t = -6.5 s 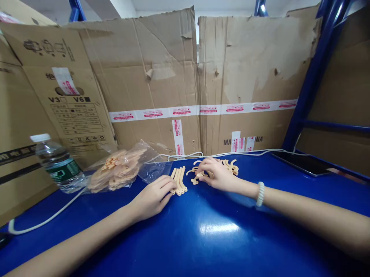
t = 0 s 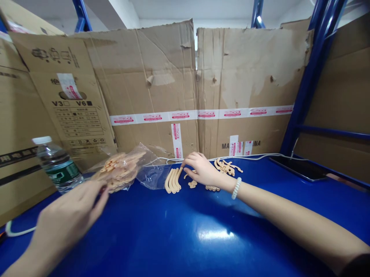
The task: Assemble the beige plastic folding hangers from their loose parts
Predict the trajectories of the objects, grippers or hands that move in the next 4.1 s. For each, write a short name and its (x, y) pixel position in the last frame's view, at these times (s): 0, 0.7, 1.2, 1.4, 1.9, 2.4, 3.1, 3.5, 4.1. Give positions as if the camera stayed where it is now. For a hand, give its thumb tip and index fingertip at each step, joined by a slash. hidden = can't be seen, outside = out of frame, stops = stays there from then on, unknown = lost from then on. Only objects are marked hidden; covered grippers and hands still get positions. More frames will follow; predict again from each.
beige plastic hanger arm: (167, 182) (167, 182) (167, 178) (165, 178) (174, 180) (185, 180) (168, 194) (168, 195) (167, 203)
beige plastic hanger hook: hidden (195, 174) (195, 173) (194, 172) (198, 152) (198, 165) (199, 171) (202, 177) (196, 179)
right hand: (185, 169)/(182, 170) (203, 180)/(195, 174) (197, 180)/(191, 179) (194, 176)/(192, 179) (193, 148)/(194, 154) (205, 165)/(199, 166) (195, 183)/(200, 182) (192, 190)/(196, 189) (190, 192)/(192, 196)

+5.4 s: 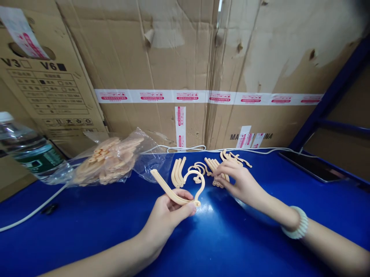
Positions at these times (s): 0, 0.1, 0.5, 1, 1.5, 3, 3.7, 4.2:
beige plastic hanger arm: (172, 195) (171, 193) (168, 193) (167, 195) (173, 197) (174, 196) (165, 180) (183, 219)
beige plastic hanger hook: (200, 177) (200, 176) (196, 177) (192, 187) (190, 196) (189, 201) (197, 158) (206, 191)
beige plastic hanger arm: (212, 168) (212, 169) (219, 166) (210, 166) (213, 183) (214, 191) (221, 184) (227, 213)
left hand: (200, 205)/(193, 200) (199, 203)/(193, 198) (199, 199)/(193, 195) (200, 204)/(194, 200) (202, 212)/(193, 205) (203, 218)/(189, 208) (180, 182)/(172, 182) (176, 221)/(174, 218)
right hand: (214, 179)/(210, 179) (215, 183)/(211, 184) (222, 163)/(219, 164) (215, 181)/(217, 162) (203, 205)/(201, 192) (201, 215)/(204, 208) (231, 185)/(232, 182) (242, 210)/(242, 209)

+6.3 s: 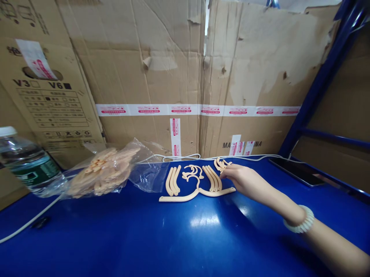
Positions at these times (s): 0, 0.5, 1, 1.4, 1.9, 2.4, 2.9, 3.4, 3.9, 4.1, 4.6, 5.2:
beige plastic hanger arm: (168, 182) (168, 182) (168, 182) (169, 182) (171, 180) (173, 176) (185, 192) (172, 209) (174, 218) (174, 219) (172, 203) (172, 199)
beige plastic hanger hook: (198, 168) (198, 168) (198, 168) (197, 169) (197, 166) (204, 165) (201, 186) (206, 187) (198, 188) (200, 190) (202, 197) (196, 186)
right hand: (235, 178)/(221, 181) (235, 179)/(220, 180) (209, 171)/(206, 170) (203, 180)/(199, 177) (201, 167)/(200, 169) (205, 159)/(204, 162) (208, 189)/(204, 192) (200, 211)/(199, 210) (200, 213)/(202, 215) (199, 215)/(203, 217) (198, 215)/(202, 218) (213, 183)/(208, 185)

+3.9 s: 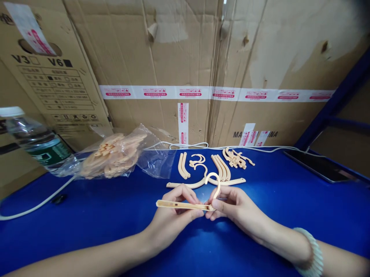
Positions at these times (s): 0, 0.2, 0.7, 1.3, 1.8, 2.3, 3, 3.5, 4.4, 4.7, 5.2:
beige plastic hanger arm: (182, 205) (183, 206) (180, 191) (180, 186) (179, 185) (177, 185) (175, 184) (178, 186) (182, 193) (180, 191) (167, 176)
beige plastic hanger hook: (217, 179) (219, 182) (224, 190) (212, 176) (214, 176) (213, 175) (198, 175) (200, 180) (195, 199) (202, 186) (194, 155)
beige plastic hanger arm: (219, 166) (219, 166) (219, 166) (219, 166) (218, 165) (222, 160) (212, 167) (222, 177) (219, 188) (224, 192) (220, 182)
left hand: (203, 209)/(195, 210) (204, 212)/(194, 212) (204, 207)/(190, 201) (206, 201)/(195, 195) (206, 200)/(194, 193) (204, 198)/(193, 193) (203, 197)/(192, 193) (205, 203)/(195, 198) (207, 216)/(198, 209) (205, 213)/(194, 206) (189, 183)/(183, 183)
right hand: (209, 203)/(210, 204) (209, 204)/(212, 206) (208, 204)/(211, 208) (222, 173)/(217, 174) (218, 175)/(214, 181) (227, 158)/(221, 159) (221, 178)/(223, 173) (211, 195)/(208, 179) (207, 208)/(208, 201) (205, 213)/(207, 207) (223, 186)/(226, 184)

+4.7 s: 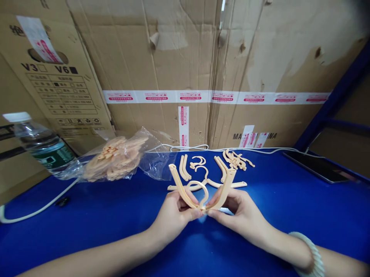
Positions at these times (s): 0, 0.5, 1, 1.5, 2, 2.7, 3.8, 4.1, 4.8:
beige plastic hanger arm: (182, 192) (169, 177) (186, 192) stops
beige plastic hanger hook: (203, 188) (195, 157) (210, 170) (211, 172) (209, 170) stops
beige plastic hanger arm: (225, 192) (221, 183) (228, 191) (229, 194) (228, 189) stops
left hand: (207, 214)/(195, 207) (191, 184)/(184, 184) (180, 191)/(179, 191) (181, 192)/(185, 189) (180, 190)/(183, 191) (180, 190)/(182, 192) (176, 182)/(181, 184) (175, 182)/(181, 185) (173, 180)/(182, 183)
right hand: (207, 213)/(208, 207) (224, 187)/(226, 184) (236, 191)/(239, 190) (238, 192)/(236, 184) (238, 188)/(238, 185) (234, 184)/(232, 181) (236, 174)/(236, 174) (237, 175)/(237, 176) (237, 176)/(238, 178)

